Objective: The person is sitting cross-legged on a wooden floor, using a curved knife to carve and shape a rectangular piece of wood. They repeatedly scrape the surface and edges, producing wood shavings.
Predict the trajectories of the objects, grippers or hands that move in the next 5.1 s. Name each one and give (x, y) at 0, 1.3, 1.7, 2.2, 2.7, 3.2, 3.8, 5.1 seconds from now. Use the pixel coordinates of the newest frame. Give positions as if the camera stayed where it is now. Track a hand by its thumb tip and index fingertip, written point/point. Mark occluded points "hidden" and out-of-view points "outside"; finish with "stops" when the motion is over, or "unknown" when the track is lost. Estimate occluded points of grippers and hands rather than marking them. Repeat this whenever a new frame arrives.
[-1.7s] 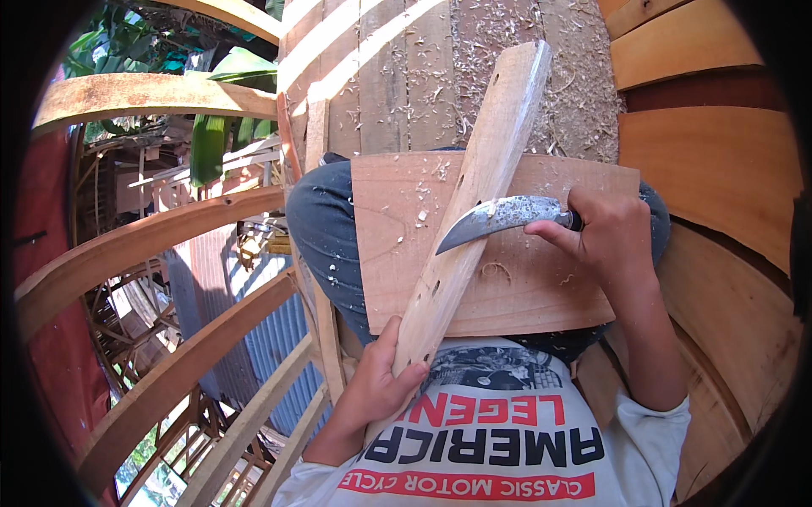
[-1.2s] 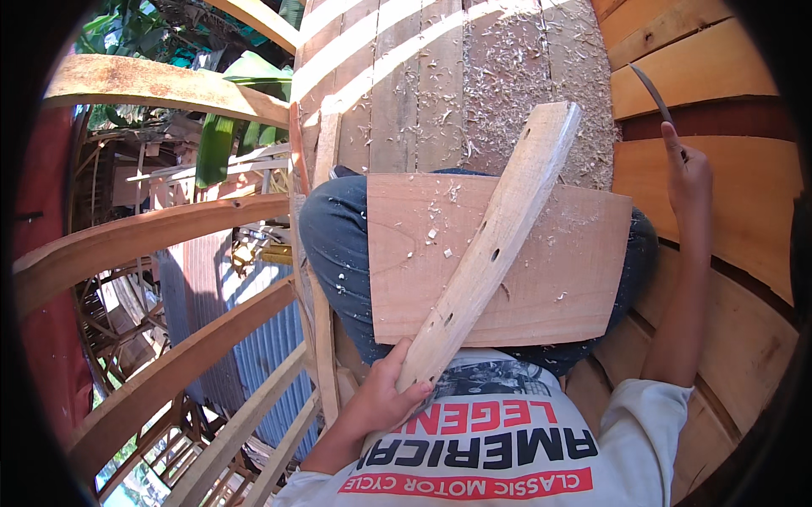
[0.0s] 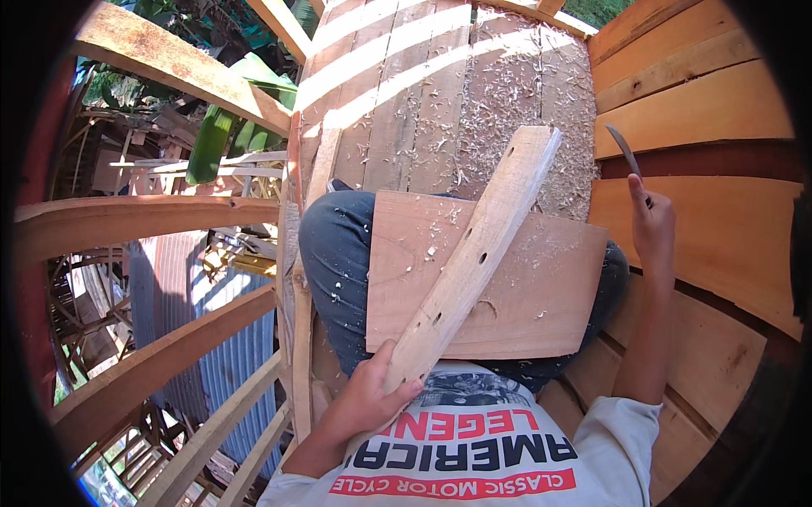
long wooden slat with holes: (480, 251) (500, 279) (497, 266) (490, 266) (500, 281) (489, 243) (621, 174) (551, 200)
curved knife: (632, 162) (638, 151) (524, 295) (528, 275) (630, 171) (562, 268) (598, 232) (601, 228)
left hand: (423, 385)/(405, 352) (435, 392)/(404, 364) (432, 390)/(404, 360) (430, 388)/(406, 358) (434, 394)/(412, 366) (415, 406)/(413, 344) (545, 323)/(551, 300) (549, 232)/(587, 239)
right hand: (628, 175)/(643, 219) (627, 162)/(646, 206) (527, 303)/(563, 308) (529, 285)/(577, 285) (626, 191)/(642, 231) (547, 278)/(559, 294) (574, 244)/(580, 264) (574, 241)/(579, 249)

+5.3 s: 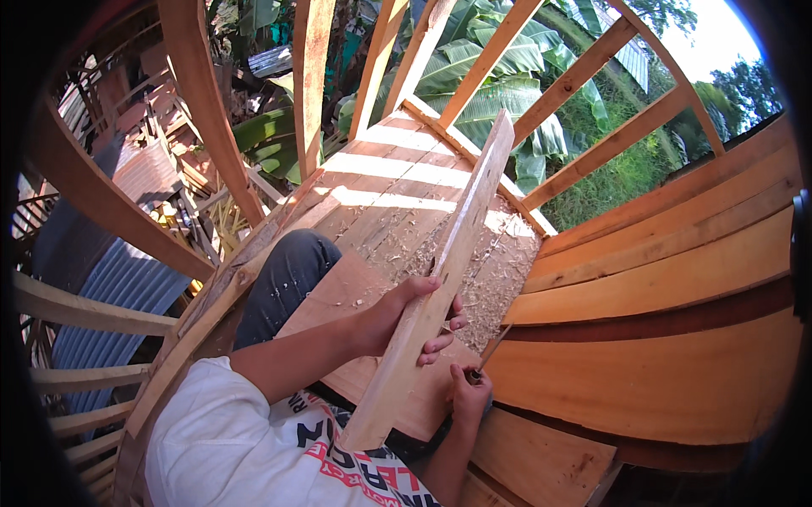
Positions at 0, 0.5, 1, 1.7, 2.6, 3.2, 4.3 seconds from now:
long wooden slat with holes: (440, 281) (427, 268) (436, 279) (448, 273) (469, 318) (468, 315) (464, 332)
curved knife: (486, 355) (487, 382) (468, 384) (466, 385) (498, 360) (490, 363) (432, 370)
left hand: (435, 276)/(460, 312) (409, 271)/(459, 296) (422, 322)/(426, 321) (437, 368)/(435, 334) (369, 397)/(419, 403) (389, 408)/(413, 392) (350, 411)/(389, 383)
right hand: (456, 364)/(461, 372) (430, 402)/(438, 409) (404, 392)/(430, 404) (418, 385)/(429, 397) (443, 362)/(458, 376) (436, 362)/(449, 380) (426, 374)/(445, 388)

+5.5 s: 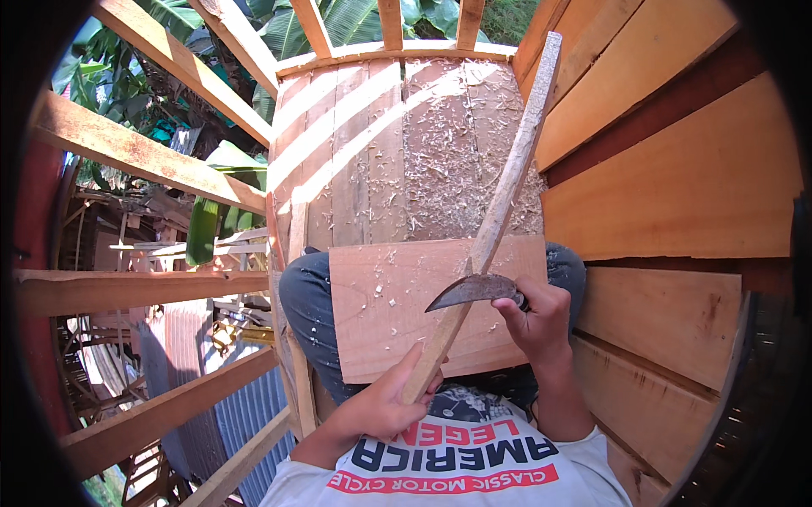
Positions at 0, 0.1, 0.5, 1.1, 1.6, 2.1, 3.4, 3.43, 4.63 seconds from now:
long wooden slat with holes: (491, 231) (489, 228) (508, 257) (479, 242) (516, 273) (471, 247) (492, 258) (491, 260) (485, 257)
curved knife: (486, 288) (487, 283) (585, 216) (475, 315) (578, 232) (463, 328) (499, 297) (504, 284) (537, 261)
left hand: (422, 408)/(444, 360) (420, 407)/(441, 359) (412, 425)/(436, 376) (413, 413)/(425, 357) (415, 432)/(436, 383) (409, 419)/(422, 368) (417, 427)/(435, 377) (418, 430)/(437, 379) (424, 427)/(428, 378)
right hand: (484, 303)/(516, 300) (488, 295)/(521, 295) (569, 239)/(574, 264) (474, 327)/(511, 317) (563, 246)/(568, 269) (462, 339)/(501, 327) (496, 302)/(518, 302) (506, 292)/(526, 294) (543, 269)/(548, 283)

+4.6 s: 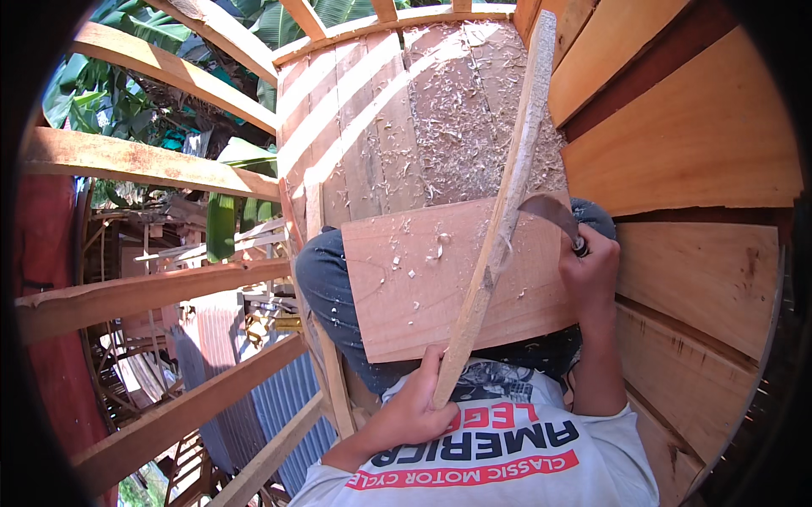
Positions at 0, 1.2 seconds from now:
curved knife: (561, 218) (564, 235)
left hand: (452, 405)/(455, 352) (451, 382)/(431, 332)
right hand: (568, 226)/(575, 241) (555, 246)/(567, 255)

